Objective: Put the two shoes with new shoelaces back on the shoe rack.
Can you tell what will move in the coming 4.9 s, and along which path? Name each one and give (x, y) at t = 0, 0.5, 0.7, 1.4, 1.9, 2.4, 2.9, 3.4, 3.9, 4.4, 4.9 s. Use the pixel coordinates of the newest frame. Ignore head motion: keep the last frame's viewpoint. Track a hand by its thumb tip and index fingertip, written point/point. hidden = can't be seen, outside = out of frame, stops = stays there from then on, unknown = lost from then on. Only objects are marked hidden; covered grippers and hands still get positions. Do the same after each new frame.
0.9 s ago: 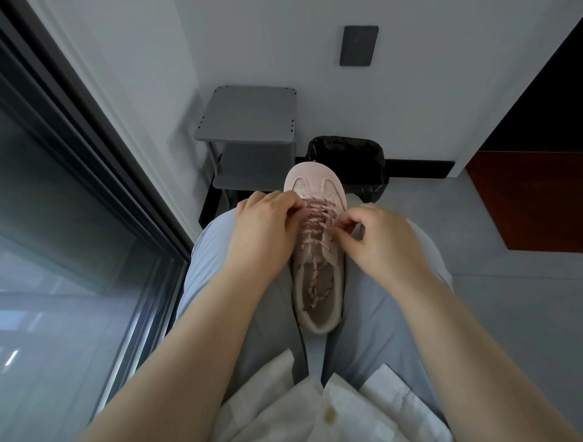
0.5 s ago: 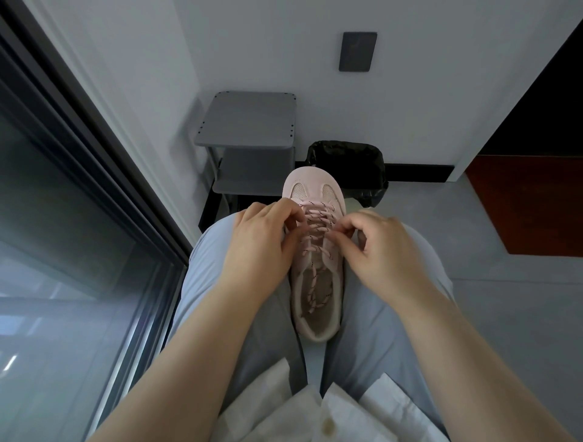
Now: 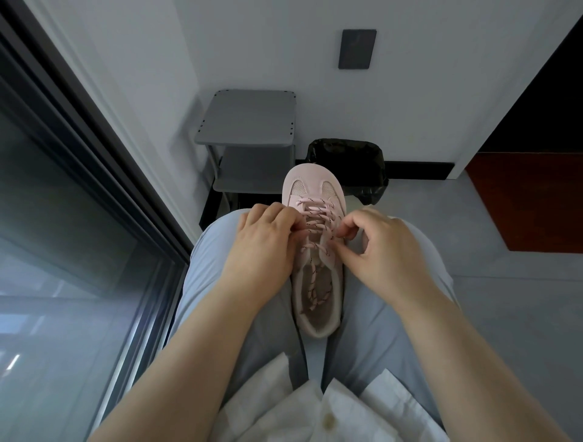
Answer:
pink sneaker with pink laces: (315, 249) (314, 250) (314, 250) (316, 251) (316, 249) (315, 250) (316, 252) (313, 251) (317, 223) (309, 251) (304, 246)
left hand: (302, 228)/(295, 231) (303, 231)/(301, 223) (317, 245)/(300, 244) (305, 226)/(296, 232) (309, 267)/(309, 246) (296, 264)/(294, 262) (307, 285)/(310, 289) (301, 222)/(291, 229) (299, 226)/(296, 221) (252, 220)/(268, 216) (262, 221)/(276, 220)
right hand: (330, 242)/(340, 239) (311, 257)/(331, 255) (315, 250)/(325, 247) (320, 242)/(329, 241) (332, 279)/(327, 262) (350, 264)/(343, 268) (329, 292)/(328, 288) (325, 230)/(339, 210) (334, 253)/(330, 259) (321, 277)/(324, 277) (289, 293)/(272, 274)

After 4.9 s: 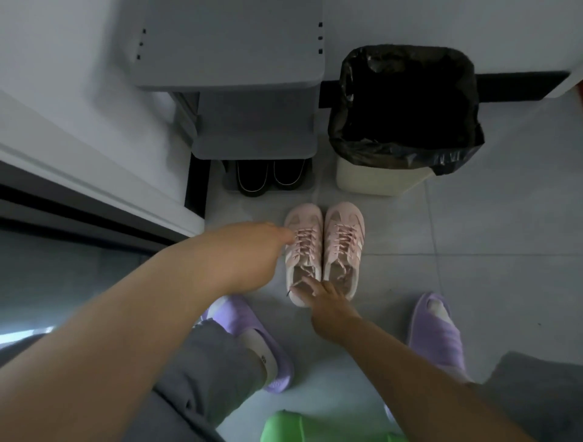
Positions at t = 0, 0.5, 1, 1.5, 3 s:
pink sneaker with pink laces: (343, 251) (343, 251) (337, 247) (333, 250) outside
pink sneaker with pink laces: (303, 253) (303, 253) (302, 256) (298, 259) (215, 22)
left hand: (275, 244)/(298, 231) (271, 246)/(287, 232) (277, 256)/(290, 240) (281, 251)/(292, 234) (151, 114)/(136, 74)
right hand: (317, 309)/(291, 280) (294, 293)/(297, 291) (313, 276)/(333, 266) (316, 267)/(323, 269) outside

